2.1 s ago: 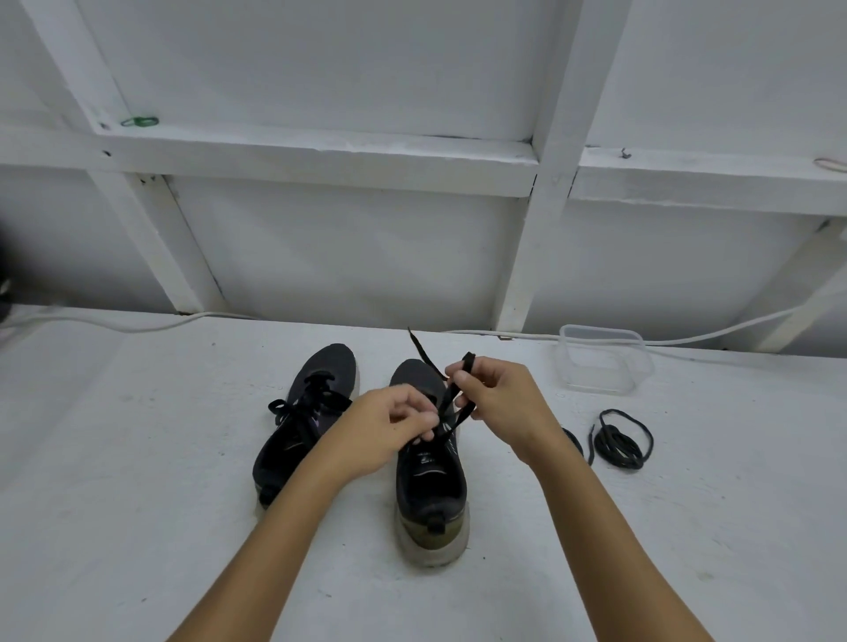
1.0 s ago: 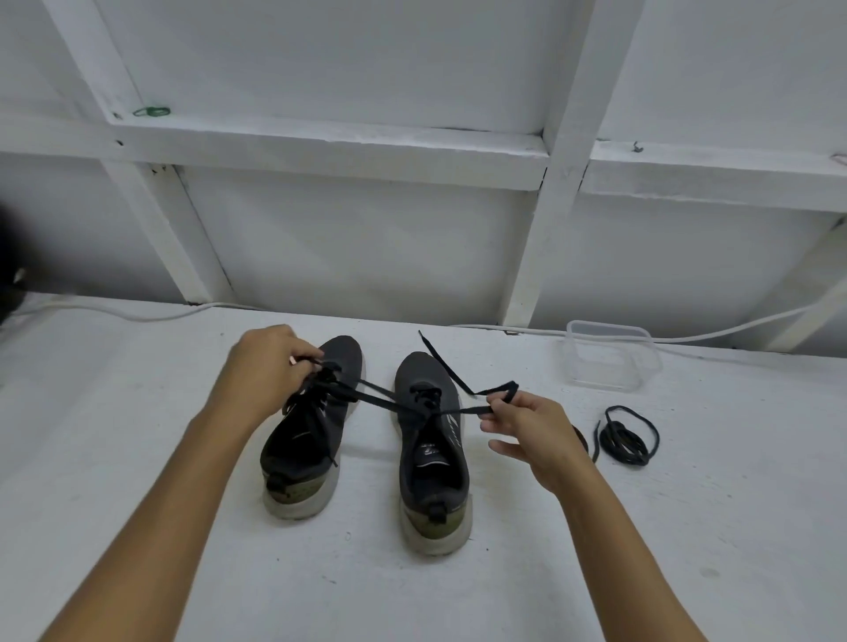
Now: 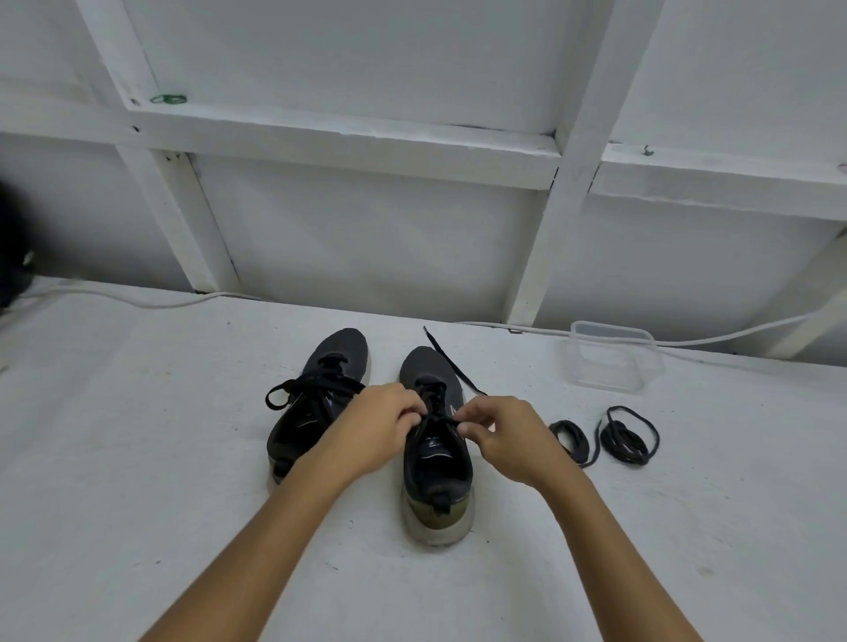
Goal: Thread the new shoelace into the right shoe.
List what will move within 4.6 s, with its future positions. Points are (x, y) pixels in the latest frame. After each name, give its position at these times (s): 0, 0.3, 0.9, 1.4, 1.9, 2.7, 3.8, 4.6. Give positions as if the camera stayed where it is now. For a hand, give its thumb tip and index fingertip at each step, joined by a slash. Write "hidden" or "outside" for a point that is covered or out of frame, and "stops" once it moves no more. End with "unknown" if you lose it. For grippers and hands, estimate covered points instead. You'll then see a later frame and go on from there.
black shoelace: (435, 418) (434, 417) (432, 416) (441, 397) (447, 397) (448, 399) (438, 406) (431, 412)
left hand: (413, 408)/(423, 405) (395, 404)/(402, 409) (366, 422)/(389, 404) (427, 386)/(424, 380) (433, 396)/(444, 382) (447, 391)/(449, 395) (413, 383)/(423, 378) (380, 385)/(395, 391)
right hand: (462, 424)/(452, 419) (471, 419)/(461, 422) (502, 425)/(477, 421) (455, 388)/(463, 369) (449, 393)/(442, 383) (457, 396)/(443, 395) (458, 419)/(455, 417) (472, 415)/(477, 425)

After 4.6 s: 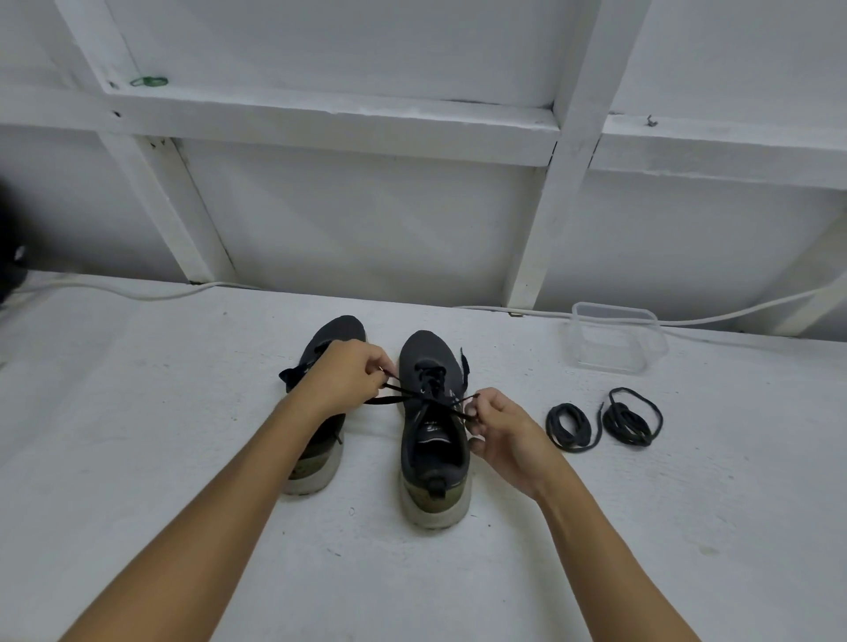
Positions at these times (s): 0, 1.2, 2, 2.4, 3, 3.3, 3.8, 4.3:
left hand: (378, 372)/(393, 378) (375, 372)/(388, 375) (369, 366)/(384, 366) (367, 357)/(373, 358) (356, 352)/(373, 354) (363, 359)/(373, 355) (366, 356)/(368, 354) (396, 324)/(409, 345)
right hand: (471, 401)/(476, 410) (483, 398)/(478, 410) (484, 409)/(489, 425) (499, 408)/(504, 422) (496, 396)/(499, 411) (493, 397)/(488, 412) (504, 414)/(502, 426) (514, 344)/(494, 368)

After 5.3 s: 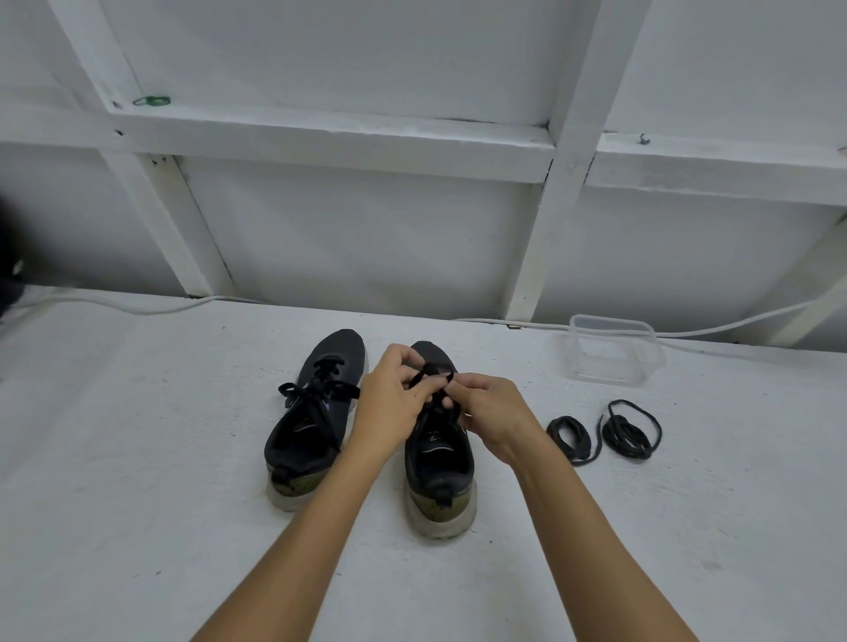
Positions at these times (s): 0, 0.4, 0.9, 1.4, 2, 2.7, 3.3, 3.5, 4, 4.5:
black sneaker with olive heel: (315, 418) (315, 418) (315, 418) (315, 418) (315, 418) (315, 418) (315, 418) (315, 418) (315, 418) (268, 436)
left hand: (444, 378)/(428, 367) (450, 387)/(443, 384) (438, 378)/(443, 374) (430, 363)/(439, 377) (442, 389)/(442, 383) (387, 381)/(393, 384) (396, 381)/(400, 402) (406, 398)/(394, 388) (360, 428)/(339, 391) (339, 469)/(287, 416)
right hand: (447, 389)/(432, 386) (452, 382)/(441, 384) (449, 396)/(437, 393) (449, 385)/(439, 377) (449, 389)/(444, 374) (476, 422)/(472, 421) (489, 415)/(485, 407) (482, 411)/(490, 408) (441, 472)/(466, 415) (401, 504)/(458, 430)

